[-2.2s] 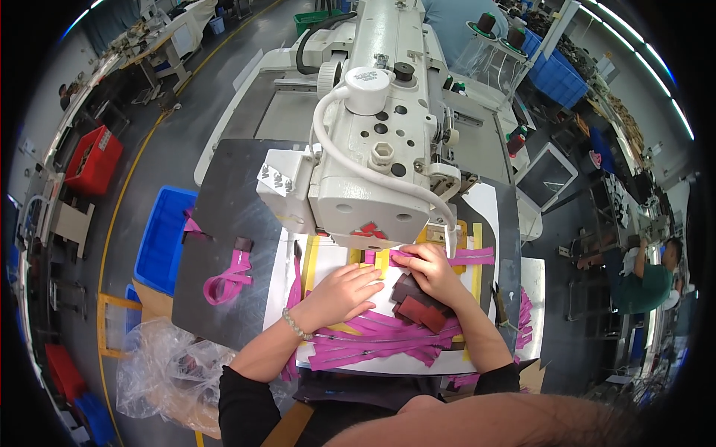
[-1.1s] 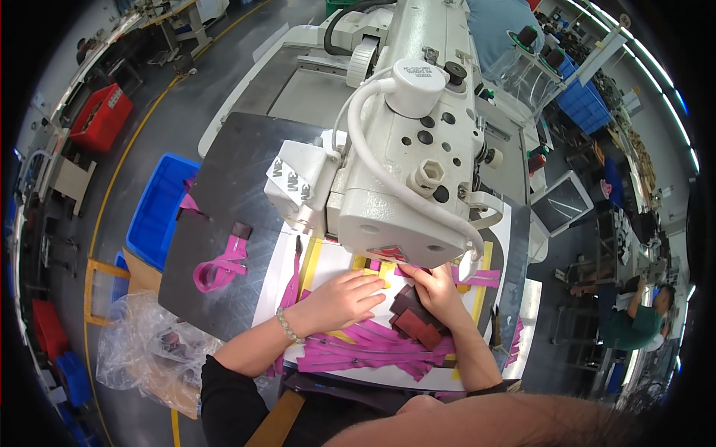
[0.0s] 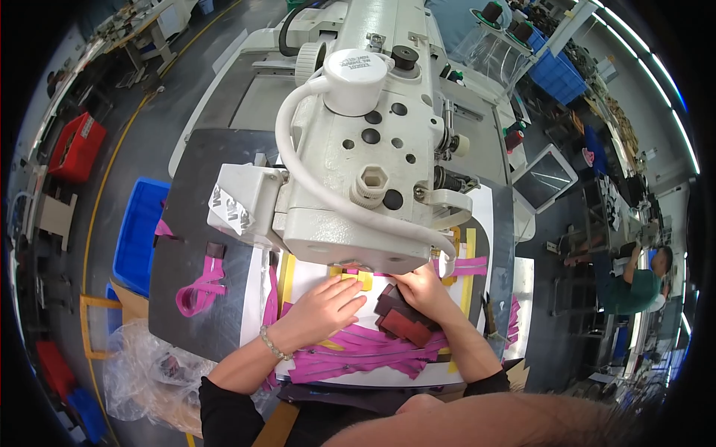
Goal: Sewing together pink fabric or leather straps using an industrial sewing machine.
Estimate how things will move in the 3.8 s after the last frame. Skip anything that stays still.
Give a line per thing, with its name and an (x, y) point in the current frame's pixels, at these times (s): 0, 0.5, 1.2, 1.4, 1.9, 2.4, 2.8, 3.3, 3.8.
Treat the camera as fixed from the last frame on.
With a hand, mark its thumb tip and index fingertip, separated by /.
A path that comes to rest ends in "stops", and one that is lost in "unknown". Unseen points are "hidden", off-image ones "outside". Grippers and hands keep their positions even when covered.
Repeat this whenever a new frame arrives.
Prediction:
pink zipper strip: (451, 267) (453, 266) (465, 267) (469, 267) (474, 266) (477, 267) (475, 266) (439, 272) (436, 270)
left hand: (355, 322)/(363, 299) (355, 325)/(363, 300) (358, 328)/(364, 301) (357, 329)/(362, 301) (356, 328)/(363, 302) (356, 326)/(363, 302) (357, 326)/(364, 301) (357, 314)/(357, 303) (340, 295)/(341, 283)
right hand: (399, 278)/(382, 265) (397, 277)/(381, 264) (399, 281)/(388, 273) (397, 283)/(392, 276) (398, 286)/(393, 275) (401, 286)/(398, 277) (401, 282)/(393, 274) (388, 293)/(375, 282) (380, 293)/(376, 281)

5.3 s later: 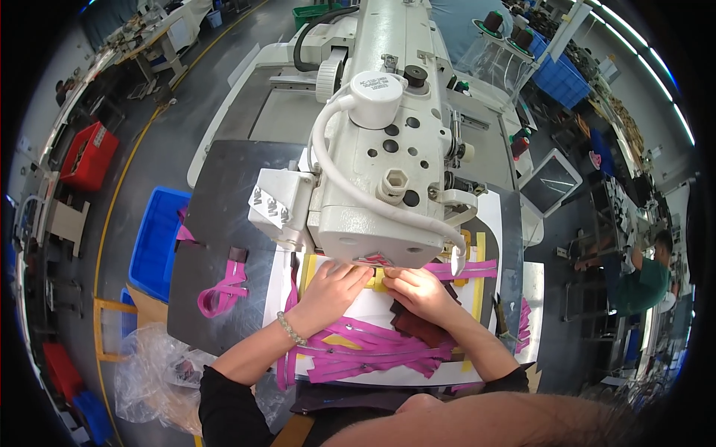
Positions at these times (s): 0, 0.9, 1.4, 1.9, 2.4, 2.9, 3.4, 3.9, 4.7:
pink zipper strip: (441, 270) (436, 271) (433, 270) (433, 269) (431, 267) (432, 266) (427, 264) (430, 252) (440, 251)
left hand: (356, 290)/(368, 270) (355, 289)/(363, 274) (350, 284)/(358, 265) (346, 282)/(360, 263) (349, 280)/(361, 262) (348, 282)/(359, 262) (339, 280)/(352, 261) (336, 263)/(331, 247) (344, 267)/(340, 240)
right hand: (394, 292)/(390, 283) (373, 285)/(375, 266) (372, 284)/(375, 263) (382, 291)/(377, 271) (390, 290)/(380, 277) (391, 290)/(386, 280) (386, 290)/(379, 277) (387, 276)/(379, 262) (390, 276)/(382, 264)

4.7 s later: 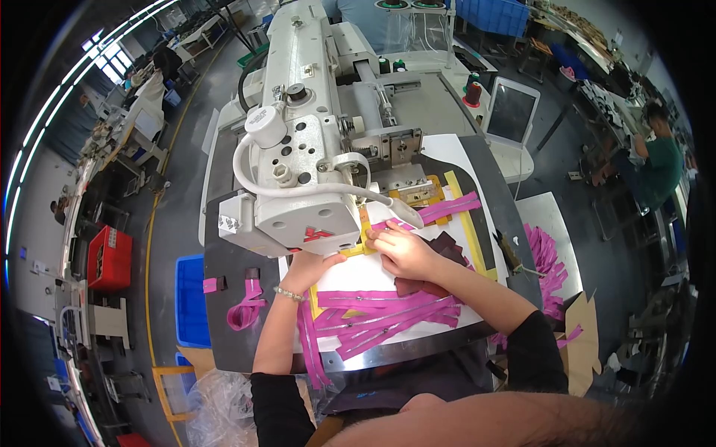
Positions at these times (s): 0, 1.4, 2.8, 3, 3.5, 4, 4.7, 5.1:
pink zipper strip: (421, 216) (426, 229) (428, 255) (428, 257) (425, 259) (416, 264) (302, 333) (308, 342)
left hand: (345, 263)/(335, 242) (352, 275)/(335, 247) (353, 270)/(352, 265) (357, 269)/(357, 258) (361, 270)/(356, 250) (355, 269)/(362, 245) (313, 286)/(317, 279) (319, 307)/(329, 298)
right hand: (386, 255)/(373, 247) (393, 245)/(385, 219) (400, 281)/(380, 278) (404, 284)/(385, 281) (398, 284)/(372, 272) (394, 286)/(367, 274) (332, 370)/(294, 350) (373, 372)/(349, 365)

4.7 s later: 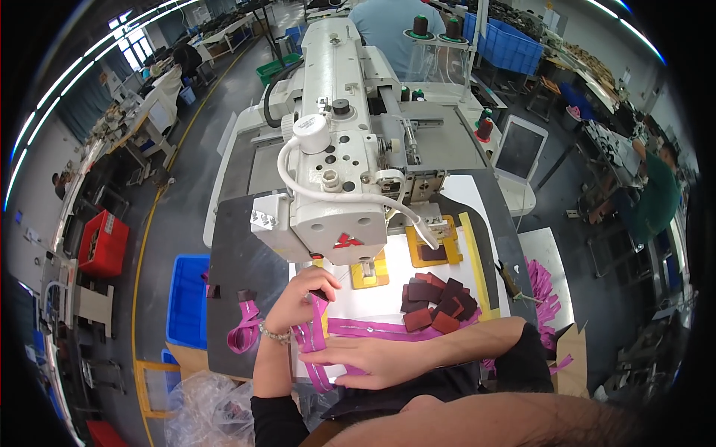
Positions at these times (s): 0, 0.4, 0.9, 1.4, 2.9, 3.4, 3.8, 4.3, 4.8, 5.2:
pink zipper strip: (317, 341) (316, 352) (328, 356) (300, 345) (300, 330) stops
small brown leather tab: hidden hidden hidden (425, 308) (399, 295) (398, 294) (392, 295) (389, 297) stops
left hand: (323, 298)/(329, 291) (326, 320)/(336, 312) (325, 342)/(328, 342) (312, 355)/(308, 357) (389, 307)/(393, 299) (402, 315)/(399, 301) (393, 302)/(385, 300) (388, 297)/(380, 302) stops
right hand: (341, 380)/(305, 358) (373, 387)/(351, 378) (397, 369)/(377, 364) (405, 353)/(387, 349) (402, 293)/(403, 294) (401, 296)/(402, 298) (398, 304)/(395, 299) (392, 308)/(391, 302) stops

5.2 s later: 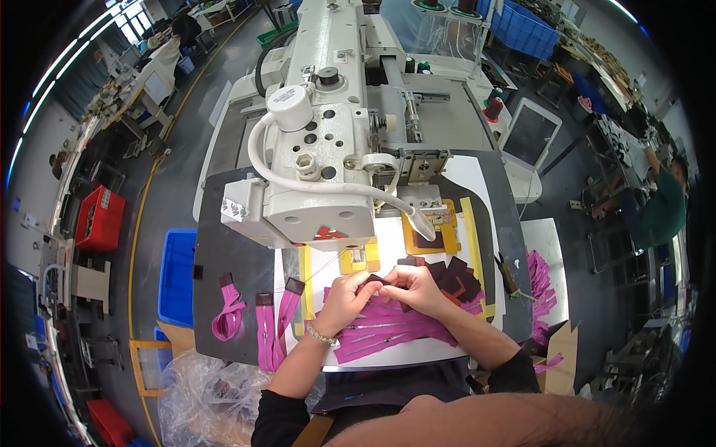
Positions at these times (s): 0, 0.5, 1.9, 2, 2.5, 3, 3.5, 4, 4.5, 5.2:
left hand: (380, 283)/(373, 286) (378, 283)/(370, 287) (379, 284)/(377, 284) (379, 284)/(377, 285) (381, 292)/(369, 299) (380, 296)/(374, 300) (377, 291)/(375, 295) (375, 287)/(372, 300) (375, 292)/(372, 300) (274, 340)/(258, 318)
right hand: (382, 290)/(382, 287) (381, 290)/(381, 286) (382, 293)/(383, 291) (382, 293)/(384, 292) (382, 302)/(389, 304) (384, 294)/(394, 303) (381, 294)/(393, 303) (381, 296)/(390, 304) (380, 297)/(389, 302) (374, 272)/(384, 277)

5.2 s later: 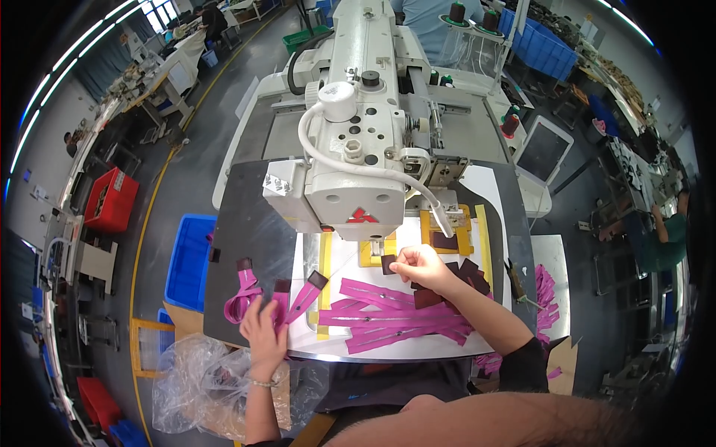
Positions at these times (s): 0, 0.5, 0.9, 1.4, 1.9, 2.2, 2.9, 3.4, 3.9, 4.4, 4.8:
pink zipper strip: (296, 307) (270, 255) (263, 260) stops
pink zipper strip with brown end tab: (280, 311) (246, 256) (238, 262) stops
looped pink zipper strip with brown tab: (243, 297) (217, 252) (213, 259) stops
small brown leather tab: (389, 265) (380, 246) stops
left hand: (285, 327)/(273, 303) (243, 263)/(232, 248) (369, 286)/(372, 263) (382, 281)/(382, 258) (371, 278)/(376, 258) (368, 272)/(372, 260) (360, 264)/(364, 256) (356, 269)/(357, 266) (358, 278)/(360, 273) (346, 322)/(340, 307) (340, 332)/(329, 324)
right hand: (391, 267)/(400, 273) (380, 244)/(390, 254) (377, 243)/(385, 253) (377, 248)/(388, 254) (385, 251)/(389, 246) (396, 266)/(387, 255) (396, 269)/(385, 255) (395, 270)/(385, 254) (395, 277)/(386, 256) (385, 318)/(388, 307) (372, 324)/(374, 310)

